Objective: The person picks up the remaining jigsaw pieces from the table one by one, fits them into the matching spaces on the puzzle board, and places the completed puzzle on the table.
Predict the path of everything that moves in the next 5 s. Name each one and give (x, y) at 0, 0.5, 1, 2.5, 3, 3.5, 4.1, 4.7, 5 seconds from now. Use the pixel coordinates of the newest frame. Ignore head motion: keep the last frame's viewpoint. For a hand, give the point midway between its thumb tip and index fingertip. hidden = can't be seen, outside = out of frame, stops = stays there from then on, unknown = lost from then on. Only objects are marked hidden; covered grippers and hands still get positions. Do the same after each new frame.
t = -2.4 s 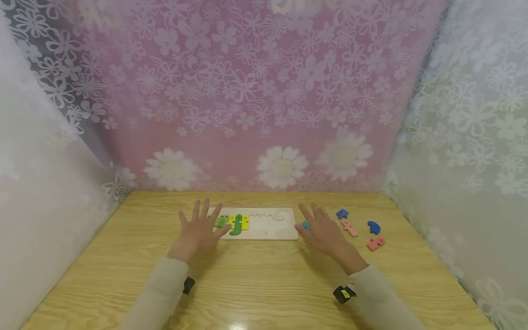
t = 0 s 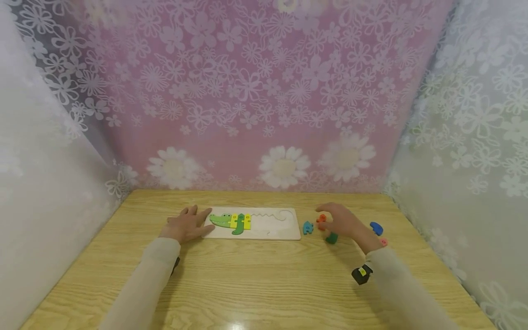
orange jigsaw piece: (322, 220) (322, 220) (322, 222) (308, 216) (289, 224) (277, 225) (268, 223) (261, 222) (259, 223)
right hand: (322, 216) (330, 218) (326, 222) (310, 216) (291, 224) (279, 225) (270, 224) (263, 222) (261, 223)

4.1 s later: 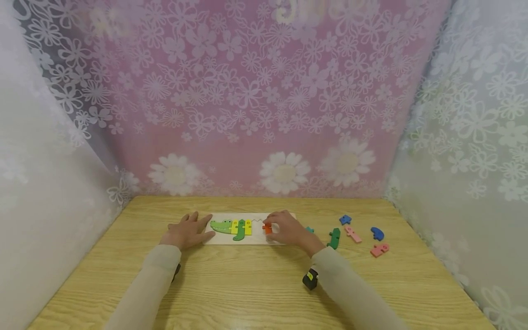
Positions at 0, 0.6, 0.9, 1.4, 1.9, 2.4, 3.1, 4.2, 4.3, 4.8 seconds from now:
orange jigsaw piece: (268, 228) (261, 227) (259, 228) (257, 227) stops
right hand: (270, 229) (264, 227) (262, 228) (259, 228) (258, 227) stops

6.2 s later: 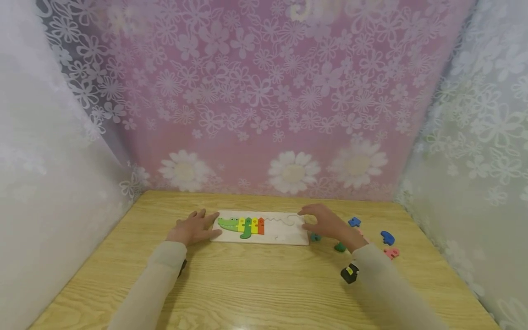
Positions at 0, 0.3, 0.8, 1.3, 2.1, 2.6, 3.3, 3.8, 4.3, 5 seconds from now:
light pink jigsaw piece: (361, 237) (361, 237) (361, 237) (361, 235) (361, 237) (358, 238) (324, 228) (301, 227) (289, 230) (283, 231)
right hand: (305, 220) (328, 225) (353, 231) (360, 236) (359, 239) (356, 239) (326, 226) (303, 226) (292, 231) (285, 231)

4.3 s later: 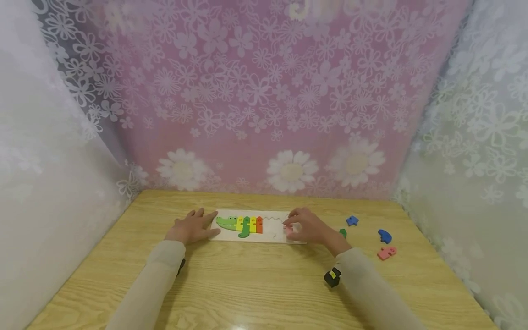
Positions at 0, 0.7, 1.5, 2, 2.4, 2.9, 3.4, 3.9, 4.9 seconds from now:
light pink jigsaw piece: (288, 229) (282, 229) (275, 228) (271, 226) (268, 226) stops
right hand: (291, 230) (284, 230) (278, 227) (273, 227) (270, 226) stops

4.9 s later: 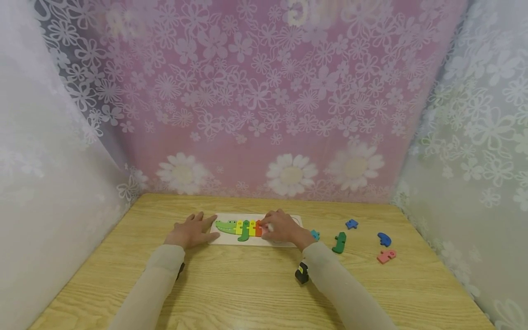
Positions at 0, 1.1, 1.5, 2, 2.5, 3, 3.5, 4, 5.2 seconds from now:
coral pink jigsaw piece: (386, 257) (386, 257) (386, 257) (386, 257) (387, 256) (387, 255) (388, 254) (383, 254) (348, 231)
right hand: (267, 229) (268, 229) (280, 223) (304, 222) (337, 229) (371, 244) (383, 256) (381, 258) (348, 233)

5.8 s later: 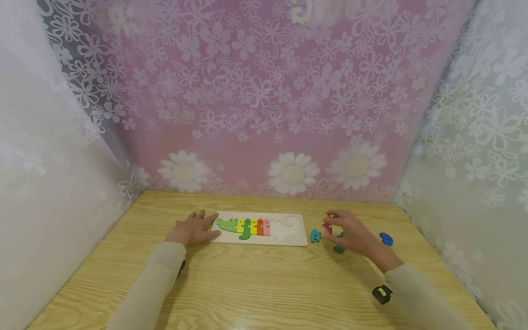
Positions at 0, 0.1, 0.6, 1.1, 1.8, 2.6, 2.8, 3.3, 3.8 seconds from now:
coral pink jigsaw piece: (328, 226) (324, 226) (309, 225) (299, 224) (286, 223) (277, 224) (275, 225) stops
right hand: (328, 227) (325, 227) (312, 224) (301, 223) (287, 222) (279, 224) (278, 226) (276, 229) (275, 230)

